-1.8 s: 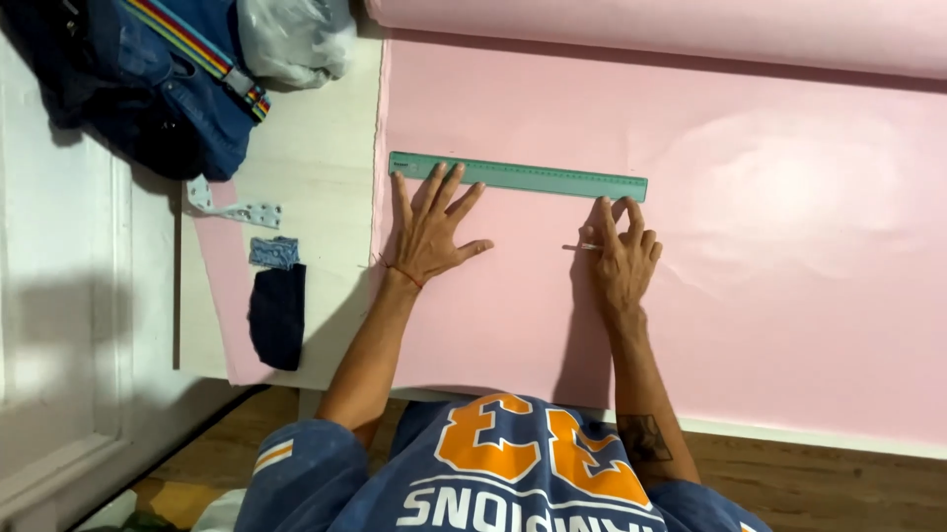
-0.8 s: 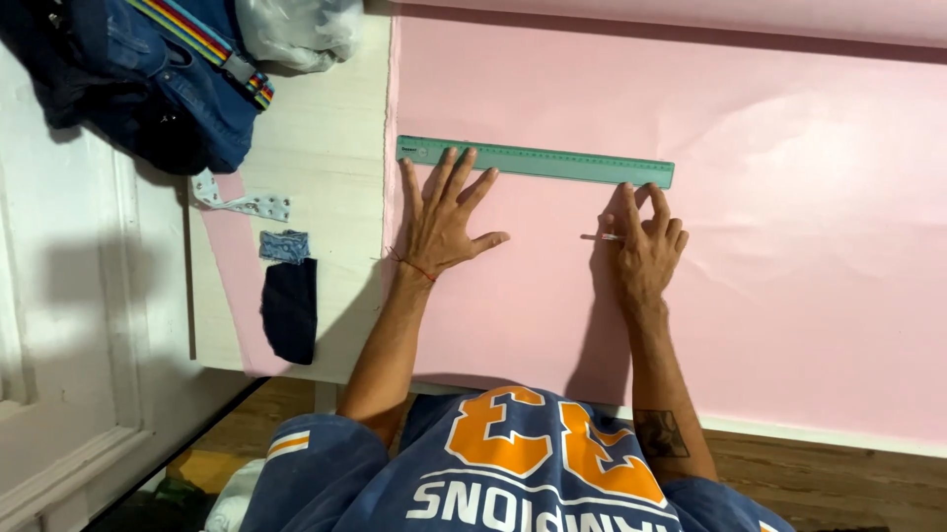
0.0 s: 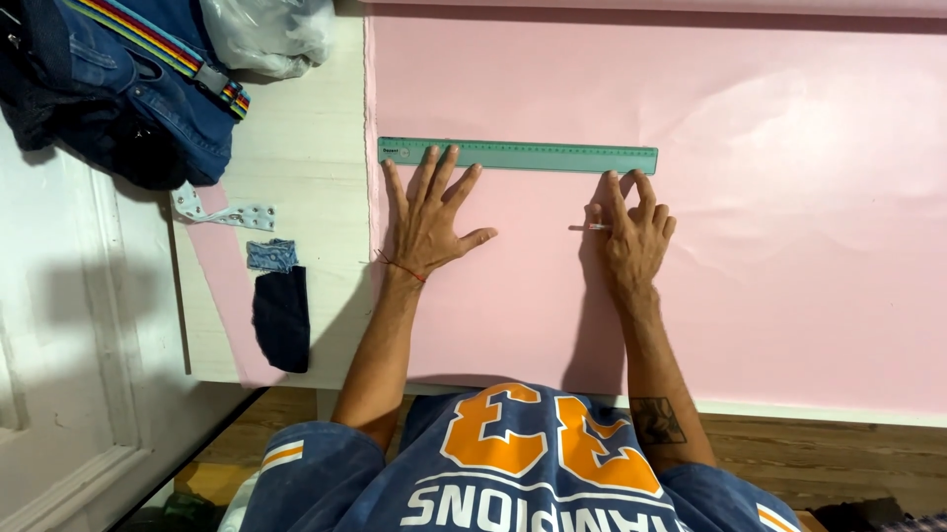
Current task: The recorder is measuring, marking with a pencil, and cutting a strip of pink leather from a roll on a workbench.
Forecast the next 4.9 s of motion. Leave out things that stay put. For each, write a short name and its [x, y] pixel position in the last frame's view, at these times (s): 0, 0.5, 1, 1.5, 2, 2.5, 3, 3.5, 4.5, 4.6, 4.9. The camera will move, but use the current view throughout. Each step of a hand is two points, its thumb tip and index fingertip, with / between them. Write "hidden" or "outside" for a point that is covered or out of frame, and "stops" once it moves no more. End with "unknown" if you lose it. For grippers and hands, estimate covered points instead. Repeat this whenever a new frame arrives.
green plastic ruler: [518, 155] [518, 155] [528, 155] [535, 152] [529, 156] [523, 168] [516, 232] [536, 220] [491, 205] [491, 202] [499, 198]
pen with red end: [599, 228] [601, 227] [514, 148] [426, 118] [520, 124] [730, 149] [737, 335] [726, 478] [589, 255] [587, 240] [603, 225]
left hand: [496, 232]/[479, 168] [494, 231]/[479, 167] [492, 238]/[485, 164] [484, 231]/[468, 202] [502, 234]/[483, 174] [505, 248]/[485, 177] [495, 311]/[479, 246] [501, 292]/[495, 237] [472, 275]/[454, 216] stops
right hand: [594, 201]/[610, 171] [594, 200]/[610, 169] [511, 131]/[510, 125] [414, 128]/[423, 114] [491, 138]/[504, 126] [723, 154]/[743, 149] [743, 334]/[761, 328] [730, 463]/[739, 460] [594, 271]/[596, 266] [592, 256]/[595, 250] [598, 241]/[605, 236]

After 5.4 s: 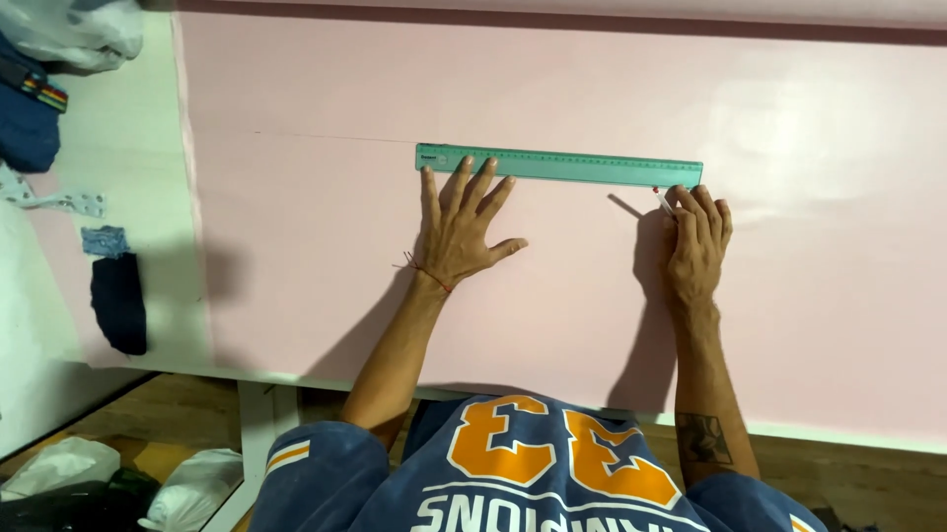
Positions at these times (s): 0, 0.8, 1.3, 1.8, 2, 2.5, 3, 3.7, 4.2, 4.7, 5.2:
green plastic ruler: [559, 166] [563, 162] [566, 163] [575, 165] [593, 167] [558, 172] [567, 198] [569, 194] [571, 195] [575, 195] [579, 194]
pen with red end: [666, 204] [670, 199] [569, 153] [486, 136] [522, 140] [762, 216] [766, 328] [674, 251] [675, 247] [678, 248] [677, 201]
left hand: [528, 242]/[513, 178] [529, 238]/[514, 174] [526, 238]/[519, 174] [521, 246]/[500, 206] [522, 243]/[512, 181] [529, 251]/[512, 181] [540, 274]/[525, 207] [545, 279]/[525, 208] stops
right hand: [660, 214]/[668, 211] [665, 211]/[672, 208] [555, 151]/[558, 142] [469, 138]/[471, 129] [505, 143]/[509, 135] [767, 216]/[768, 216] [757, 315]/[746, 307] [690, 248]/[683, 225] [696, 245]/[688, 219] [695, 244]/[691, 219] [657, 201]/[648, 189]

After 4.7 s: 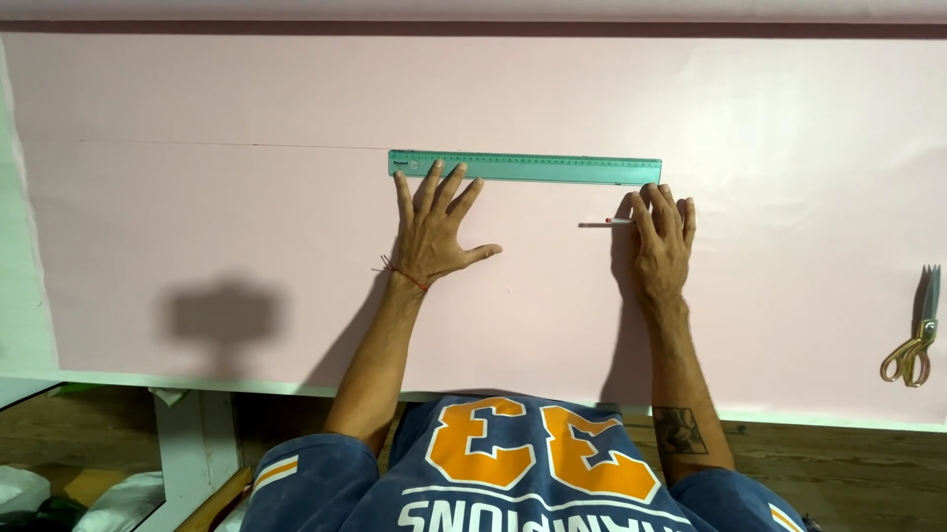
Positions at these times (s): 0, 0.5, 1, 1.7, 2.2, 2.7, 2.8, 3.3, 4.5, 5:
green plastic ruler: [525, 168] [529, 167] [537, 169] [529, 169] [593, 204] [605, 196] [607, 191] [614, 195] [641, 187] [630, 190]
pen with red end: [621, 222] [619, 174] [449, 140] [757, 218] [776, 316] [701, 229] [701, 225] [709, 229] [583, 176] [538, 166]
left hand: [502, 250]/[481, 181] [504, 250]/[483, 180] [495, 251]/[467, 212] [507, 251]/[484, 177] [568, 278]/[550, 212] [580, 268]/[564, 207] [580, 267]/[564, 207] [583, 271]/[567, 208] [578, 263]/[555, 214] [585, 268]/[555, 237]
right hand: [636, 217]/[632, 193] [601, 174]/[593, 163] [432, 143]/[438, 138] [763, 218]/[765, 220] [747, 317]/[760, 311] [701, 230]/[706, 235] [700, 230]/[706, 234] [703, 229]/[710, 231] [568, 169]/[570, 162] [524, 167]/[529, 164]

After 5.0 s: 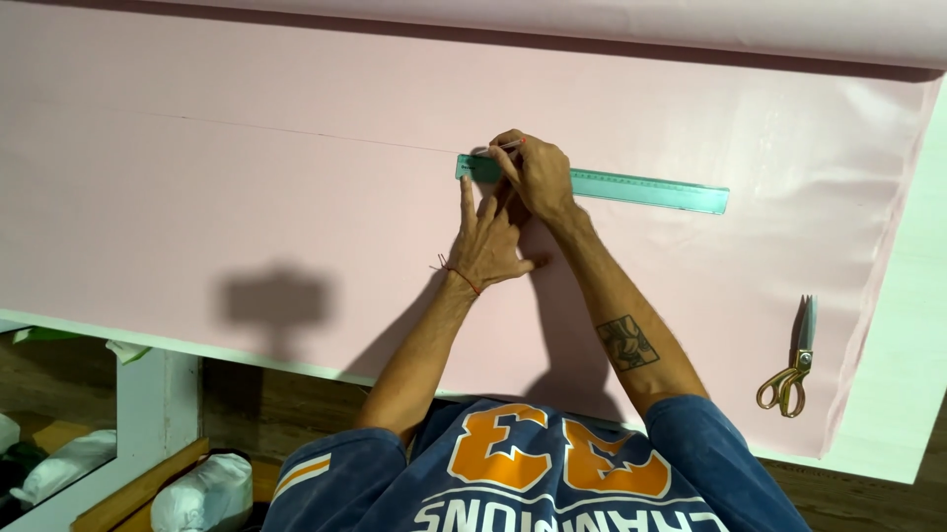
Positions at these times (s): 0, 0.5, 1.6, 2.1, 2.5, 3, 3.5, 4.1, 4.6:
green plastic ruler: [592, 183] [587, 182] [668, 202] [672, 208] [670, 211] [672, 211] [670, 209] [669, 208] [676, 205]
pen with red end: [503, 151] [715, 185] [770, 253] [769, 252] [770, 253] [774, 253] [774, 249] [800, 254] [605, 175]
left hand: [538, 259]/[515, 225] [546, 256]/[537, 190] [635, 274]/[619, 212] [634, 282]/[621, 220] [632, 281]/[619, 221] [632, 278]/[618, 219] [632, 278]/[617, 217] [631, 277]/[616, 218] [625, 276]/[603, 240]
right hand: [488, 150]/[495, 148] [711, 184]/[712, 179] [774, 257]/[773, 246] [766, 253]/[776, 237] [767, 254]/[776, 237] [774, 252]/[779, 236] [773, 251]/[779, 234] [795, 240]/[791, 227] [594, 175]/[593, 171]

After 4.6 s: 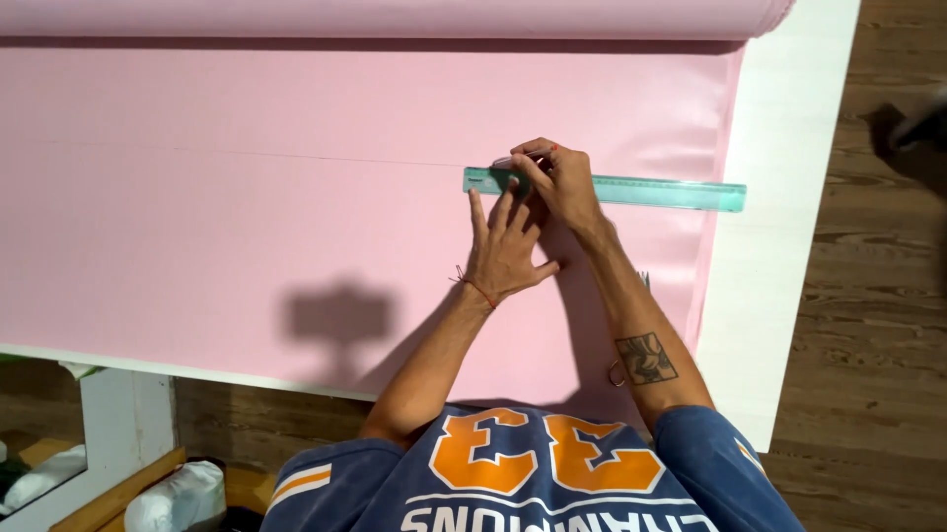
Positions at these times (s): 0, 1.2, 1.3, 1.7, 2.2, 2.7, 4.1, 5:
green plastic ruler: [604, 189] [538, 221] [506, 224] [405, 218] [432, 220] [415, 243] [247, 249] [247, 249]
pen with red end: [525, 160] [783, 331] [745, 341] [563, 340] [536, 317] [609, 326] hidden [254, 185]
gold-handled scissors: [621, 366] [621, 366] [621, 366] [621, 366] [621, 366] [621, 366] [616, 258] [481, 274]
left hand: [558, 263]/[535, 227] [513, 290]/[500, 243] [487, 293]/[473, 248] [388, 266]/[364, 245] [359, 261]/[353, 232] [336, 287]/[337, 262] [369, 289]/[365, 269] [254, 196]/[249, 179]
right hand: [513, 160]/[514, 156] [801, 315]/[770, 324] [750, 323]/[735, 336] [557, 353]/[566, 336] [533, 339]/[548, 326] [604, 348]/[607, 350] [601, 268]/[603, 281] [495, 316]/[498, 309]

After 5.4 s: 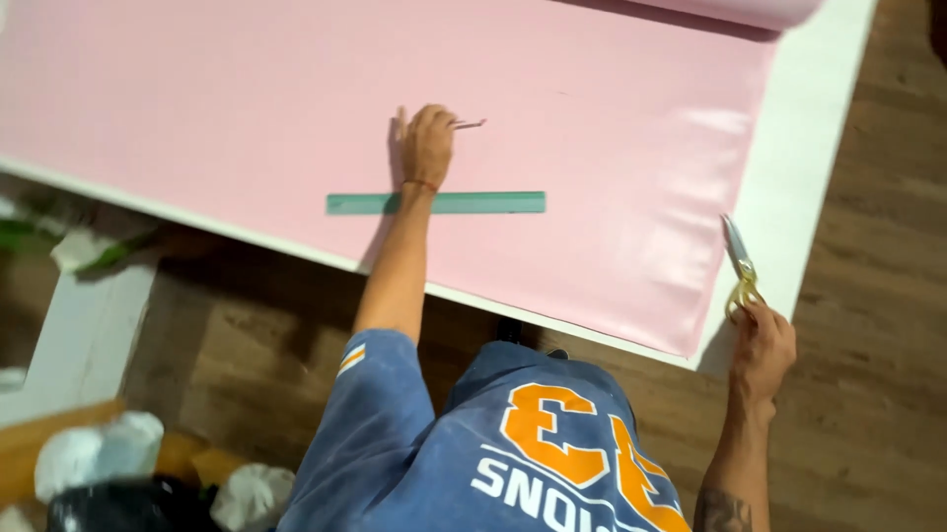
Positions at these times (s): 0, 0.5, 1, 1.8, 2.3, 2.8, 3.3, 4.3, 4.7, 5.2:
pen with red end: [460, 126] [475, 105] [475, 105] hidden hidden hidden hidden hidden hidden hidden
gold-handled scissors: [744, 273] [773, 316] [764, 410] [715, 361] [721, 360] [733, 357] [739, 351] [753, 343] [756, 342] [763, 342]
left hand: [452, 123]/[453, 118] [617, 254]/[617, 247] [705, 344]/[702, 336] [734, 339]/[728, 342] [739, 341]/[732, 343] [737, 342]/[733, 342] [744, 344]/[738, 344] [740, 342]/[745, 342] [739, 342]/[744, 340] [725, 336]/[727, 338]
right hand: [740, 314]/[745, 300] [746, 344]/[782, 337] [767, 418]/[714, 417] [695, 381]/[672, 386] [698, 381]/[680, 388] [715, 376]/[693, 387] [716, 366]/[698, 378] [728, 353]/[706, 367] [722, 350]/[711, 367] [741, 350]/[723, 371]

